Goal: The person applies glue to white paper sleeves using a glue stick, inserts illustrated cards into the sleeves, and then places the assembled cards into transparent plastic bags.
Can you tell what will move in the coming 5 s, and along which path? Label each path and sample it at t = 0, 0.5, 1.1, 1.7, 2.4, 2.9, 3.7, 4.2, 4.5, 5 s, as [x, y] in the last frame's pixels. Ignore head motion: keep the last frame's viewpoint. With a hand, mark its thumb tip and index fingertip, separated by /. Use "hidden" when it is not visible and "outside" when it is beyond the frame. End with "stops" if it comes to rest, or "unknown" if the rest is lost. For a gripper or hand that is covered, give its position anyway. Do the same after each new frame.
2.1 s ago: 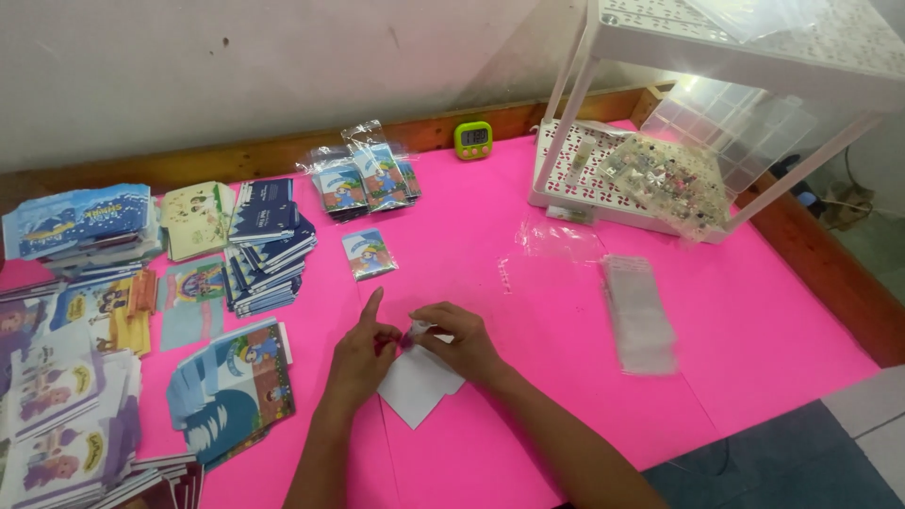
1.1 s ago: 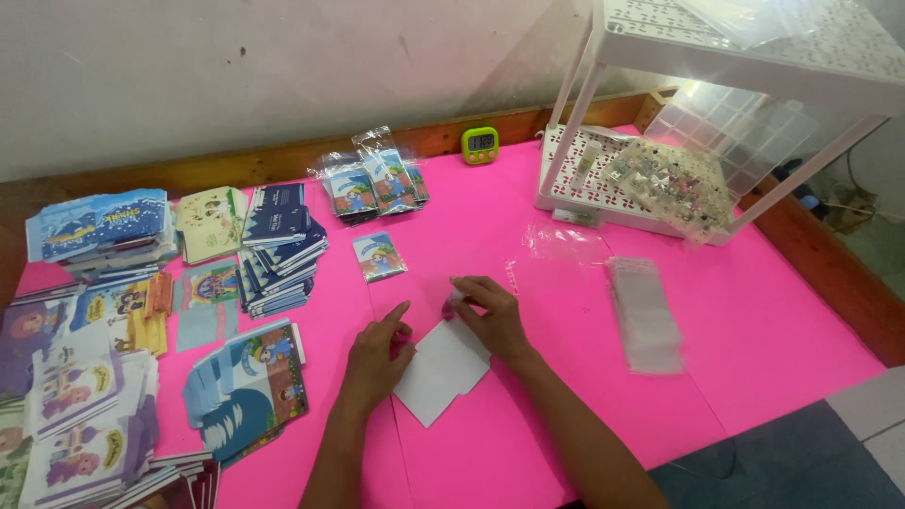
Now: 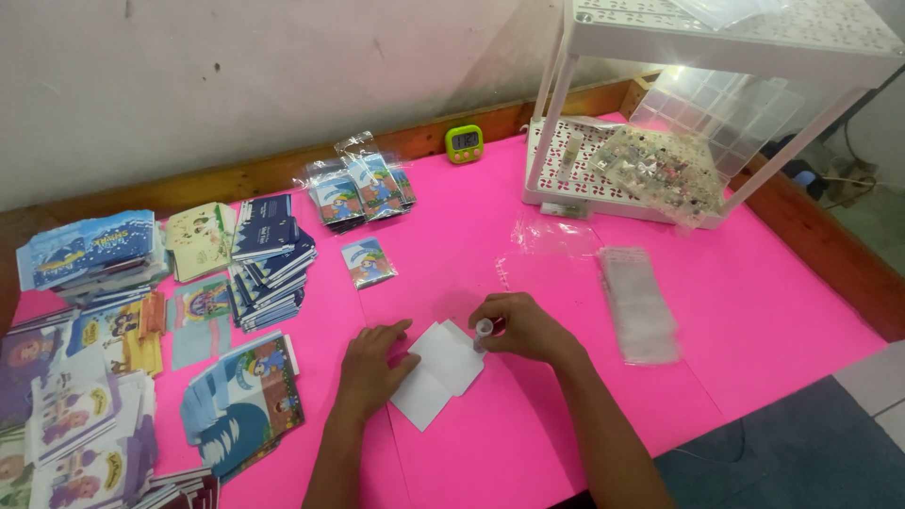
purple glue stick: [482, 334] [492, 326] [478, 291] [469, 293] stops
left hand: [415, 356]/[410, 324] [419, 359]/[417, 345] [419, 359]/[405, 322] [417, 360]/[424, 343] [424, 360]/[431, 332] [427, 358]/[431, 339] [408, 370]/[433, 333] [403, 378]/[388, 353] [407, 381]/[383, 363] [399, 394]/[392, 363]
right hand: [487, 344]/[472, 329] [498, 332]/[487, 324] [477, 305]/[472, 289] [468, 306]/[461, 295] [482, 339]/[460, 344] [464, 339]/[445, 343] [472, 347]/[443, 337] stops

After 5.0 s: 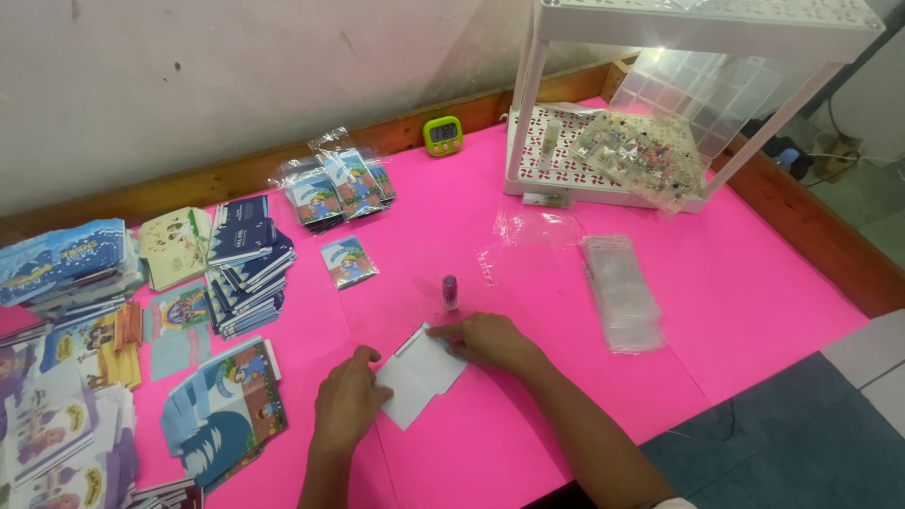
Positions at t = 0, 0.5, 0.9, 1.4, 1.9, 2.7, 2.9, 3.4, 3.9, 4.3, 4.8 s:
illustrated paper sleeve with white inside: [420, 376] [416, 379] [427, 359] [439, 360] [434, 361] [403, 344] [404, 340] [388, 331] [392, 342] [402, 353] [404, 354]
transparent plastic bag: [512, 263] [512, 263] [512, 263] [512, 263] [512, 263] [512, 263] [512, 263] [506, 266] [502, 303] [438, 364] [447, 380]
left hand: [385, 393]/[377, 362] [376, 395]/[371, 349] [380, 339]/[361, 307] [425, 370]/[426, 327] [433, 385]/[417, 319] [367, 341]/[374, 308] [394, 354]/[382, 312] [386, 344]/[385, 323] [392, 347]/[401, 334] [415, 357]/[414, 351] [408, 356]/[406, 356]
right hand: [453, 343]/[432, 333] [451, 352]/[429, 334] [449, 355]/[430, 331] [453, 360]/[433, 325] [455, 364]/[439, 329] [428, 332]/[423, 337] [420, 332]/[418, 337] [491, 276]/[507, 257] [498, 304]/[497, 300] [429, 332]/[414, 323] [423, 344]/[425, 311]

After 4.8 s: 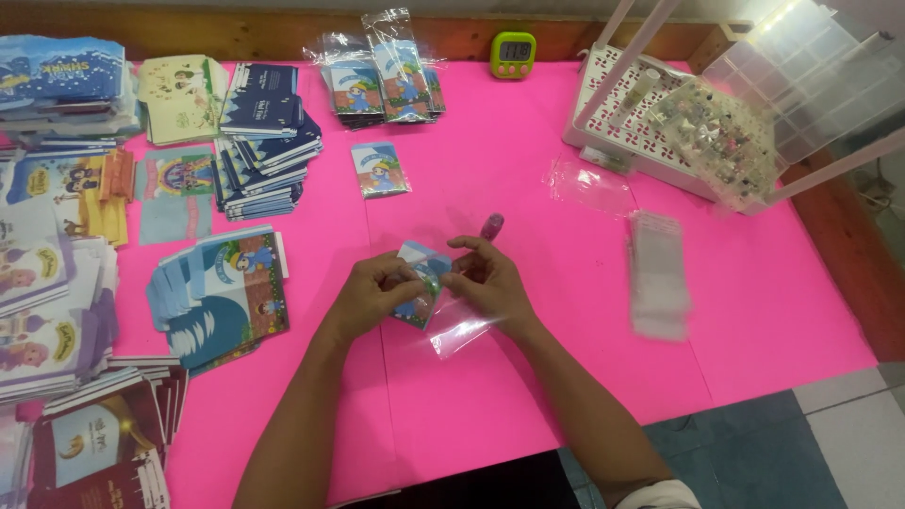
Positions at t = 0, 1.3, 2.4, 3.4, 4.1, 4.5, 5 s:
illustrated paper sleeve with white inside: [420, 284] [387, 249] [390, 248] [393, 271] [391, 266] stops
left hand: [424, 287]/[422, 287] [391, 250]/[352, 228] [400, 256]/[353, 214] [385, 271]/[385, 250] [388, 255]/[382, 244] [388, 254]/[384, 232] [384, 256]/[383, 235]
right hand: [442, 278]/[450, 244] [426, 306]/[425, 279] [435, 282]/[440, 278] [438, 286]/[444, 272] [433, 286]/[427, 274] [435, 288]/[430, 274] [437, 287]/[441, 283]

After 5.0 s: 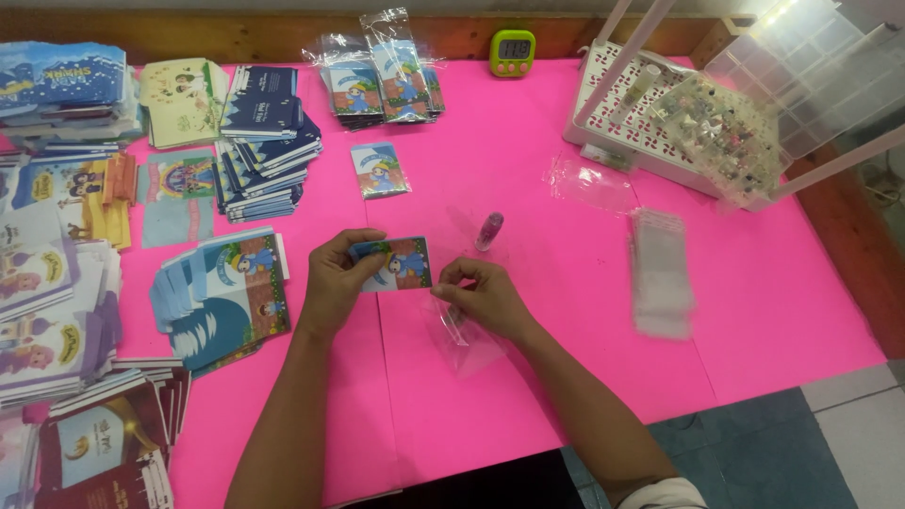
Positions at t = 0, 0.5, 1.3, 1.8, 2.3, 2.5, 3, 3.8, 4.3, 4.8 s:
illustrated paper sleeve with white inside: [392, 264] [376, 246] [408, 291] [417, 306] [403, 282] [385, 258] [400, 268] [407, 291] [415, 314] [426, 283]
transparent plastic bag: [465, 334] [430, 303] [450, 277] [436, 293] [445, 309] [442, 310] [444, 323] [463, 320] [472, 341] [465, 345]
left hand: [384, 258]/[383, 236] [362, 245]/[360, 224] [427, 284]/[423, 279] [427, 292]/[426, 292] [391, 266]/[402, 266] [372, 256]/[372, 223] [399, 263]/[395, 234] [413, 286]/[413, 263] [417, 306]/[429, 288] [403, 263]/[400, 226]
right hand: [438, 288]/[442, 284] [441, 285]/[441, 259] [409, 308]/[423, 255] [420, 298]/[423, 261] [446, 269]/[439, 259] [437, 282]/[436, 264] [424, 296]/[427, 275] [441, 280]/[439, 267] [436, 304]/[427, 291] [432, 313]/[423, 278]

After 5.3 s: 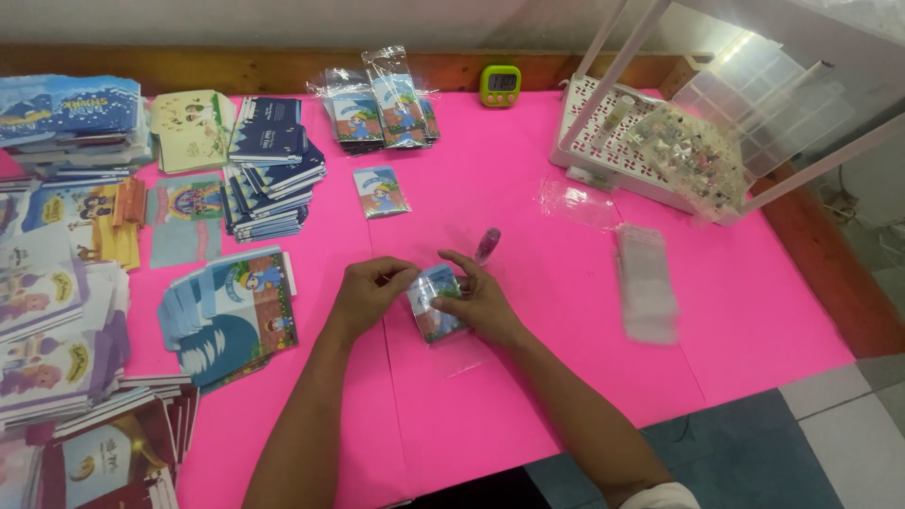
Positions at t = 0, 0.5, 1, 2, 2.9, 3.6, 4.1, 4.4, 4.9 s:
illustrated paper sleeve with white inside: [437, 303] [442, 312] [440, 306] [444, 321] [385, 190] stops
transparent plastic bag: [448, 331] [446, 324] [444, 318] [446, 325] [385, 190] stops
illustrated paper sleeve with white inside: [245, 314] [245, 314] [245, 314] [245, 314] [245, 314] [245, 314] [252, 290] [247, 281] [244, 277]
left hand: [417, 274]/[420, 269] [420, 289]/[422, 281] [422, 290]/[423, 274] [430, 298]/[428, 287] [362, 191]/[340, 143] [279, 290]/[273, 259] [275, 306]/[263, 269] [256, 256]/[247, 292] [254, 293]/[236, 278]
right hand: [432, 306]/[438, 256] [442, 282]/[448, 266] [433, 297]/[434, 262] [435, 287]/[437, 259] [417, 311]/[415, 284] [412, 318]/[407, 298] stops

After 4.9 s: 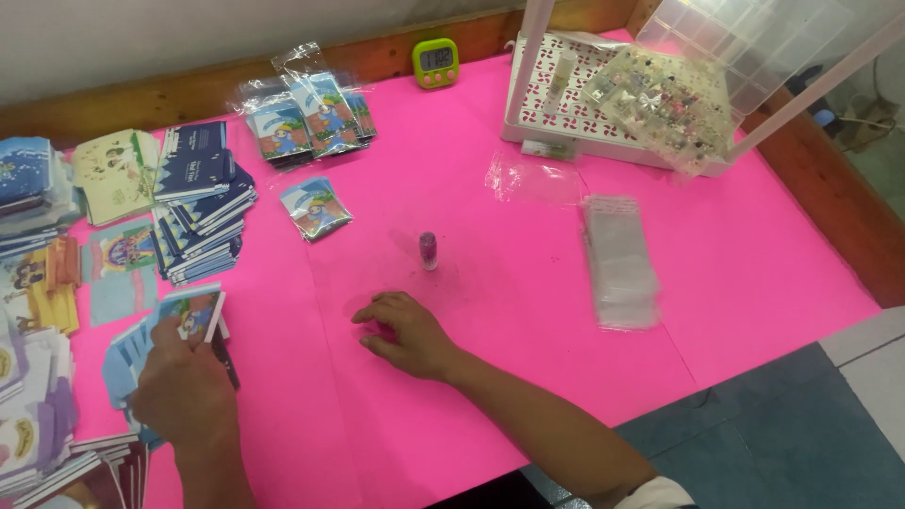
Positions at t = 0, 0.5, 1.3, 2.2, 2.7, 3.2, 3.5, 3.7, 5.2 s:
purple glue stick: [428, 250] [428, 250] [428, 250] [424, 253] [418, 274] [410, 279] [395, 285] [379, 282] [430, 297]
illustrated paper sleeve with white inside: [187, 322] [176, 328] [250, 334] [368, 328] [383, 330] [389, 338] stops
left hand: [200, 336]/[176, 325] [214, 337]/[190, 359] [207, 321]/[206, 368] [344, 293]/[343, 281] [366, 320]/[369, 300] [376, 325]/[371, 282] [377, 326]/[362, 266] [378, 326]/[364, 266] [378, 327]/[370, 283]
right hand: [364, 340]/[357, 322] [365, 339]/[357, 322] [367, 334]/[360, 319] [418, 268]/[432, 248] [408, 288]/[418, 263] [409, 295]/[421, 252] [396, 300]/[397, 261] [382, 293]/[378, 261] [431, 316]/[423, 288]

